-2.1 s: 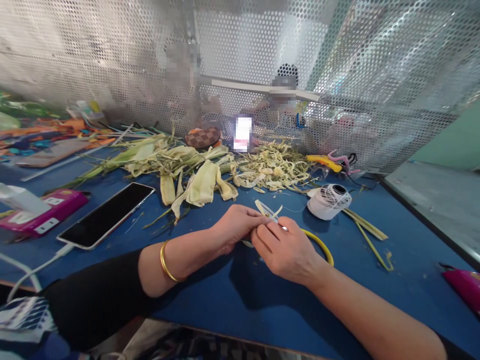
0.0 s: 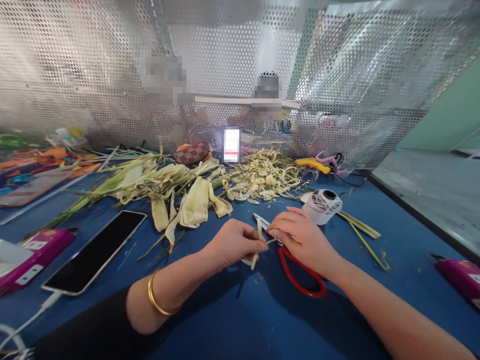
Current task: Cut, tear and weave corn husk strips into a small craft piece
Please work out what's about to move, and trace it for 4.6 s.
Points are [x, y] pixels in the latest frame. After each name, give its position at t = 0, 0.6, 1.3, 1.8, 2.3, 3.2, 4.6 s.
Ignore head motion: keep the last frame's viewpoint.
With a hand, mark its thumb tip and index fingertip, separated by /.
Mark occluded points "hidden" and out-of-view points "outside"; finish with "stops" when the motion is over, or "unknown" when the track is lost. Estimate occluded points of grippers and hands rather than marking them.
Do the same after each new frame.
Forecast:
woven corn husk cross: [259, 243] [267, 249] [268, 250] [268, 240] [266, 233] [261, 228] [254, 234]
left hand: [273, 247]/[266, 251] [279, 247]/[272, 260] [277, 252]/[270, 261] [274, 235]/[273, 248] [271, 240]/[270, 240] [265, 230]/[264, 232] [254, 220]/[251, 209]
right hand: [270, 231]/[268, 237] [272, 223]/[273, 233] [269, 234]/[267, 238] [281, 226]/[276, 220] [262, 263]/[253, 254] [269, 239]/[264, 241] [334, 208]/[330, 209]

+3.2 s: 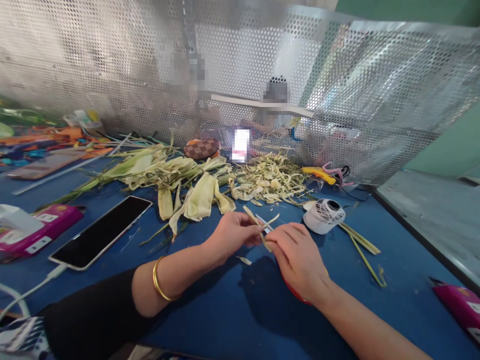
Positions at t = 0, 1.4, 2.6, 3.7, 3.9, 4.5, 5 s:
woven corn husk cross: [262, 229] [250, 238] stops
wide pale corn husk piece: [309, 205] hidden [322, 170] [246, 200] [253, 204] [264, 216] [243, 201]
left hand: [267, 230]/[266, 232] [257, 220]/[255, 209] unknown
right hand: [270, 239]/[264, 241] [336, 219]/[331, 219] [333, 172]/[328, 174] [271, 203]/[271, 201] [265, 205]/[262, 204] [266, 206]/[270, 208] [291, 243]/[289, 235]

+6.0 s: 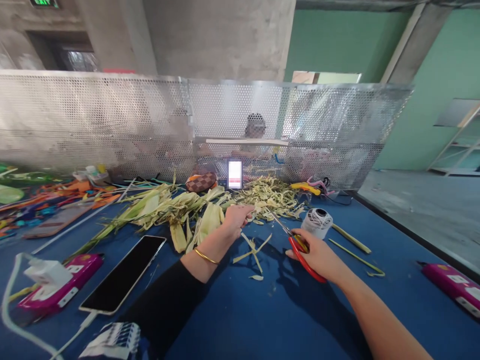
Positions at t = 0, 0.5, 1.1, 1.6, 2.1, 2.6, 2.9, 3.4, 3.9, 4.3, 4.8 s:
red and yellow scissors: [298, 243] [299, 243] [301, 243] [302, 254] stops
wide pale corn husk piece: [253, 211] [265, 216] [257, 214] [277, 211] [274, 208] [267, 205] [274, 207] [262, 205] [274, 215] [282, 228] [277, 236]
left hand: [254, 207]/[252, 212] [265, 213]/[262, 220] [259, 210]/[257, 217] [279, 209]/[280, 208] [272, 205]/[267, 200] [275, 211]/[273, 210] [281, 211]/[277, 212] [263, 205]/[265, 208] [278, 216]/[274, 222] [287, 230]/[284, 234] [283, 215]/[281, 225]
right hand: [286, 251]/[288, 235] [286, 244]/[287, 240] [290, 241]/[294, 237] [295, 223]/[293, 219] [291, 212]/[288, 217] [284, 216]/[284, 221] [281, 219]/[283, 224] [276, 229]/[280, 235] [297, 206]/[298, 198] [289, 215]/[289, 219] [283, 220]/[286, 223]

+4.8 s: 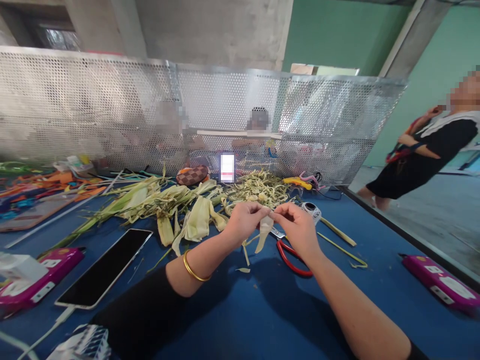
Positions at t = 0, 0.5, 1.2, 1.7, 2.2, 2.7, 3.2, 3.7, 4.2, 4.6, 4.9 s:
wide pale corn husk piece: [264, 230] [267, 233] [251, 214] [252, 218] [256, 229] [257, 235] [270, 217] [270, 234] [267, 235] stops
left hand: [271, 209]/[269, 219] [273, 209]/[266, 221] [253, 195]/[252, 203] [262, 200]/[257, 209] [273, 213]/[263, 222] [275, 223]/[264, 229] [276, 214]/[268, 223] [279, 216]/[277, 216] [272, 214]/[271, 219] stops
right hand: [271, 214]/[274, 217] [274, 213]/[277, 220] [275, 223]/[280, 228] [290, 200]/[287, 198] [280, 206]/[274, 199] [273, 215]/[272, 222] [276, 214]/[271, 214] [274, 212]/[273, 214] [270, 218]/[272, 215] [271, 216]/[274, 221] [271, 213]/[275, 219]

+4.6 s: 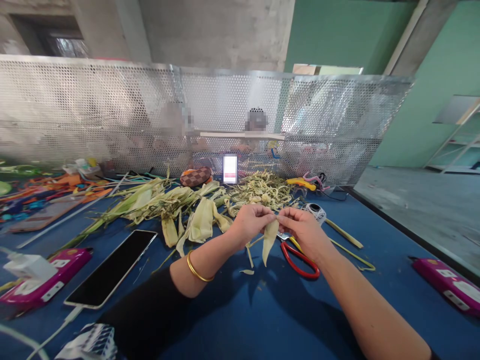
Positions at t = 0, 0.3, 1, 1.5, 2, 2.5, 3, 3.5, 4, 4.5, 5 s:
red and yellow scissors: [291, 249] [291, 249] [291, 249] [291, 249] [293, 248] [296, 234] [290, 224] [290, 230] [290, 232] [290, 227] [283, 240]
wide pale corn husk piece: [270, 236] [270, 235] [249, 208] [267, 225] [259, 222] [252, 211] [248, 204] [249, 208] [250, 209] [250, 210] [262, 208]
left hand: [275, 217]/[275, 221] [275, 216]/[275, 220] [248, 193]/[249, 196] [271, 218]/[273, 205] [271, 211]/[267, 215] [262, 206]/[258, 204] [255, 199]/[253, 201] [258, 202]/[256, 207] [260, 204]/[258, 208] [257, 204]/[258, 204] [267, 201]/[260, 203]
right hand: [275, 217]/[278, 222] [275, 214]/[279, 220] [313, 275]/[312, 270] [276, 213]/[274, 213] [292, 243]/[290, 237] [305, 244]/[291, 218] [278, 230]/[279, 210] [278, 233]/[276, 218] [276, 233]/[274, 222] [282, 226]/[281, 216] [279, 222]/[278, 204]

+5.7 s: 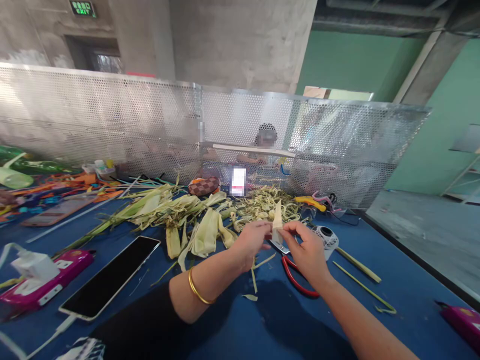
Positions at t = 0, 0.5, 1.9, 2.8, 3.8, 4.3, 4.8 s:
wide pale corn husk piece: [277, 221] [273, 230] [275, 257] [274, 254] [274, 251] [282, 239] [282, 234]
left hand: [276, 225]/[279, 228] [280, 226]/[275, 230] [289, 238]/[286, 244] [285, 233]/[286, 241] [289, 237]/[287, 243] [284, 237]/[285, 247] [283, 240]/[288, 241]
right hand: [282, 231]/[282, 236] [271, 234]/[275, 244] [285, 230]/[283, 235] [284, 235]/[276, 229] [287, 227]/[285, 231] [286, 227]/[286, 234] [290, 225]/[288, 230]

